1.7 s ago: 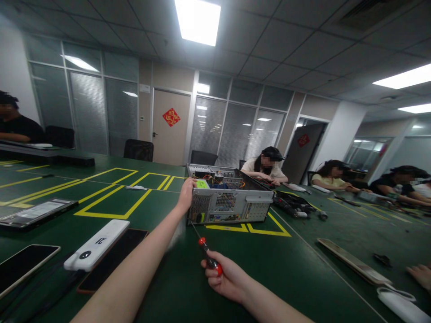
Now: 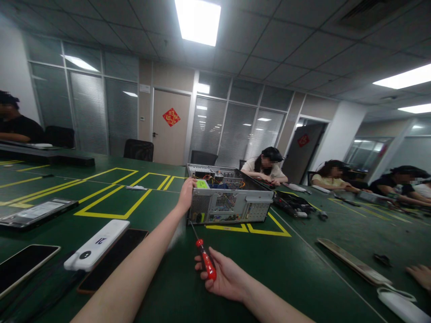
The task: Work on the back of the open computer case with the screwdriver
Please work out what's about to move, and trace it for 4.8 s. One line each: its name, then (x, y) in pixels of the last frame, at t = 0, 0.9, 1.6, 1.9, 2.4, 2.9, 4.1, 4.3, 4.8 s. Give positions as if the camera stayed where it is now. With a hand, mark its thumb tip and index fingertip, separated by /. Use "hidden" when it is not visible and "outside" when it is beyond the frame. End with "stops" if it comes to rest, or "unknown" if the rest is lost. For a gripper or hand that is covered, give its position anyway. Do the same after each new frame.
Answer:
red and black screwdriver: (203, 250) (202, 250) (207, 253) (208, 253) (209, 252) (210, 251) (221, 249) stops
right hand: (207, 249)/(198, 258) (205, 252)/(200, 258) (207, 257)/(205, 263) (208, 256)/(205, 262) (209, 254)/(205, 260) (210, 254)/(206, 260) (236, 268)/(220, 256) (231, 260)/(220, 257) (223, 253)/(219, 257)

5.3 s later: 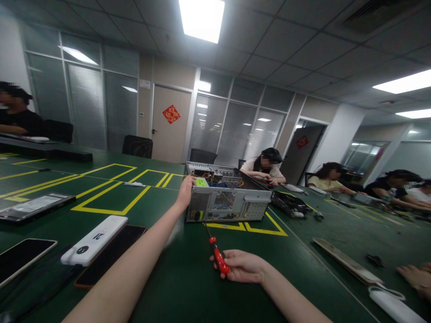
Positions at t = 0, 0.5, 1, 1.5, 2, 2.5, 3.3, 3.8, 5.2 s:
right hand: (225, 260)/(216, 257) (220, 251)/(216, 255) (223, 258)/(215, 258) (221, 259)/(214, 257) (222, 247)/(219, 253) (228, 268)/(215, 251) (222, 251)/(215, 255) (222, 252)/(218, 256) (220, 259)/(222, 256)

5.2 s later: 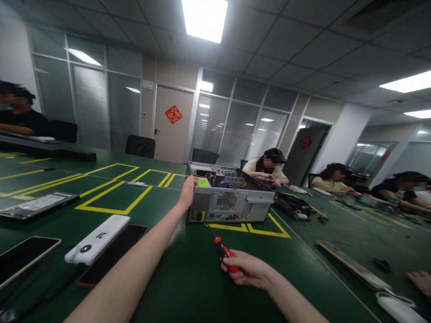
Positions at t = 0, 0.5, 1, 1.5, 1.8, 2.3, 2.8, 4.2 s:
right hand: (222, 261)/(224, 258) (222, 261)/(221, 257) (223, 254)/(220, 255) (226, 247)/(227, 257) (229, 244)/(222, 252) (229, 241)/(225, 249) (229, 241)/(227, 249) (227, 243)/(223, 247)

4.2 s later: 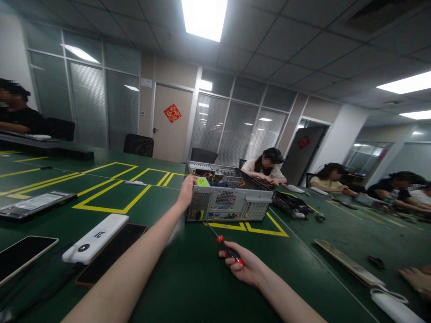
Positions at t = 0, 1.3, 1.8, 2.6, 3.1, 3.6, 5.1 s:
right hand: (226, 242)/(222, 246) (224, 243)/(221, 247) (226, 244)/(218, 249) (225, 243)/(220, 248) (227, 245)/(218, 248) (225, 244)/(219, 249) (218, 261)/(221, 261)

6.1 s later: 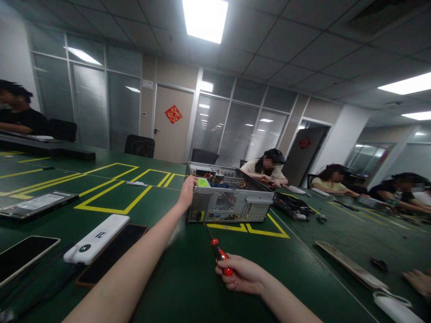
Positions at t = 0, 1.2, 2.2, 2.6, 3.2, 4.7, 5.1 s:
right hand: (217, 263)/(222, 260) (217, 258)/(220, 260) (222, 253)/(218, 253) (223, 264)/(214, 253) (221, 249)/(217, 248) (226, 245)/(219, 253) (223, 247)/(221, 254)

